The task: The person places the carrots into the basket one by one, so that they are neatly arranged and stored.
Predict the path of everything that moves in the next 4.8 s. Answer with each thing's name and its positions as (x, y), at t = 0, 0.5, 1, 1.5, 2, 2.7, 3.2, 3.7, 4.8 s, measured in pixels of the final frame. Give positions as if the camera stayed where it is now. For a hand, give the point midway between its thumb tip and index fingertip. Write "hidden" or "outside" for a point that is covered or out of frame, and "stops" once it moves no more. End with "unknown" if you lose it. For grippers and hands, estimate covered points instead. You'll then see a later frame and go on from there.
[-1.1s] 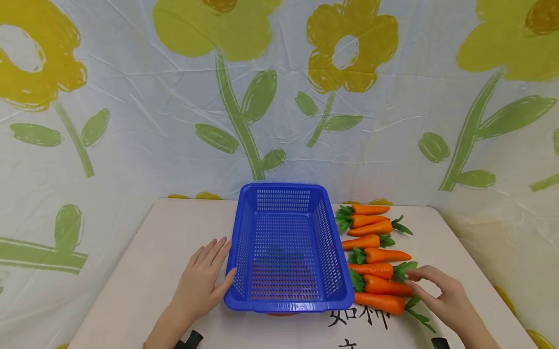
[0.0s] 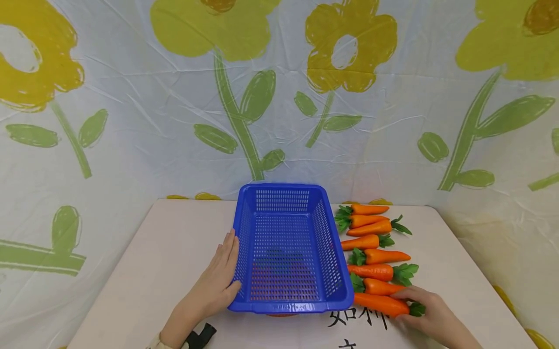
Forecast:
orange carrot with green leaves: (385, 305) (396, 289) (398, 257) (383, 225) (369, 200) (333, 177) (300, 173) (283, 183) (279, 213)
right hand: (396, 311) (410, 294) (413, 263) (401, 230) (387, 206) (351, 179) (316, 174) (296, 182) (292, 213)

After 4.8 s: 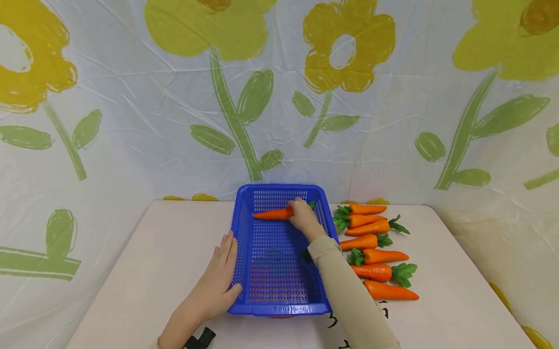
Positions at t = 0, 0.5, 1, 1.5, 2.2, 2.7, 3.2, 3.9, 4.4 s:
right hand: (291, 214) (289, 211) (287, 191) (299, 179) (343, 182) (402, 204) (422, 242) (413, 280) (406, 294)

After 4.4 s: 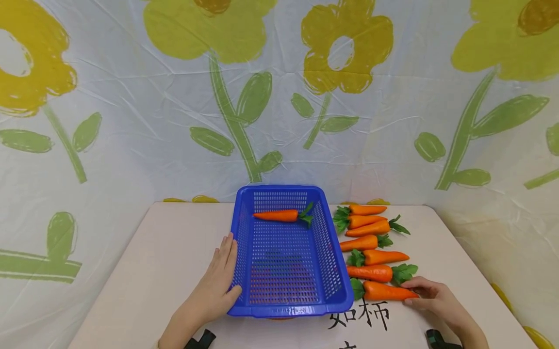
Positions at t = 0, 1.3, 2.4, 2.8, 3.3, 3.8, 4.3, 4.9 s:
orange carrot with green leaves: (387, 292) (394, 275) (368, 226) (345, 206) (312, 189) (281, 190) (279, 207) (278, 222)
right hand: (407, 294) (416, 278) (390, 230) (365, 208) (333, 191) (302, 192) (295, 206) (295, 218)

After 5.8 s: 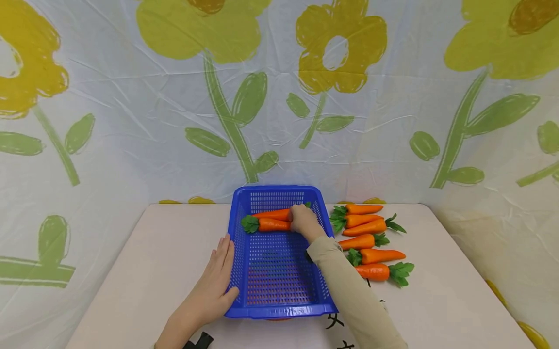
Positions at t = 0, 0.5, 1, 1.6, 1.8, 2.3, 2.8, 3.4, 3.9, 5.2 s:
right hand: (294, 226) (293, 221) (292, 208) (309, 203) (320, 205) (360, 214) (383, 238) (378, 266) (377, 272) (384, 266)

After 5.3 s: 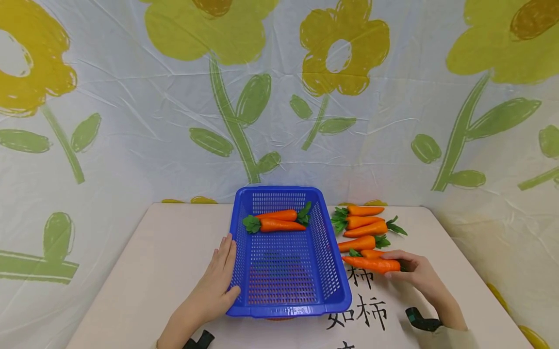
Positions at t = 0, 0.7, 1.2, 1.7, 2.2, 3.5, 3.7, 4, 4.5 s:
orange carrot with green leaves: (375, 265) (369, 240) (357, 217) (340, 199) (317, 189) (278, 207) (276, 212) (275, 224) (275, 232)
right hand: (386, 265) (382, 241) (371, 218) (353, 200) (330, 190) (287, 207) (285, 213) (284, 222) (283, 232)

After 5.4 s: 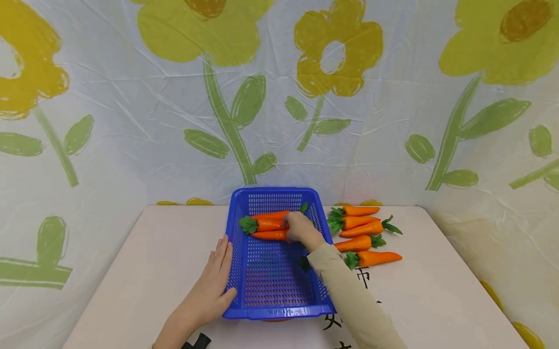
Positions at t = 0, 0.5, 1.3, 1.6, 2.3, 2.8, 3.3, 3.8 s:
right hand: (289, 235) (290, 234) (291, 214) (303, 210) (366, 217) (397, 233) (397, 250) (391, 258)

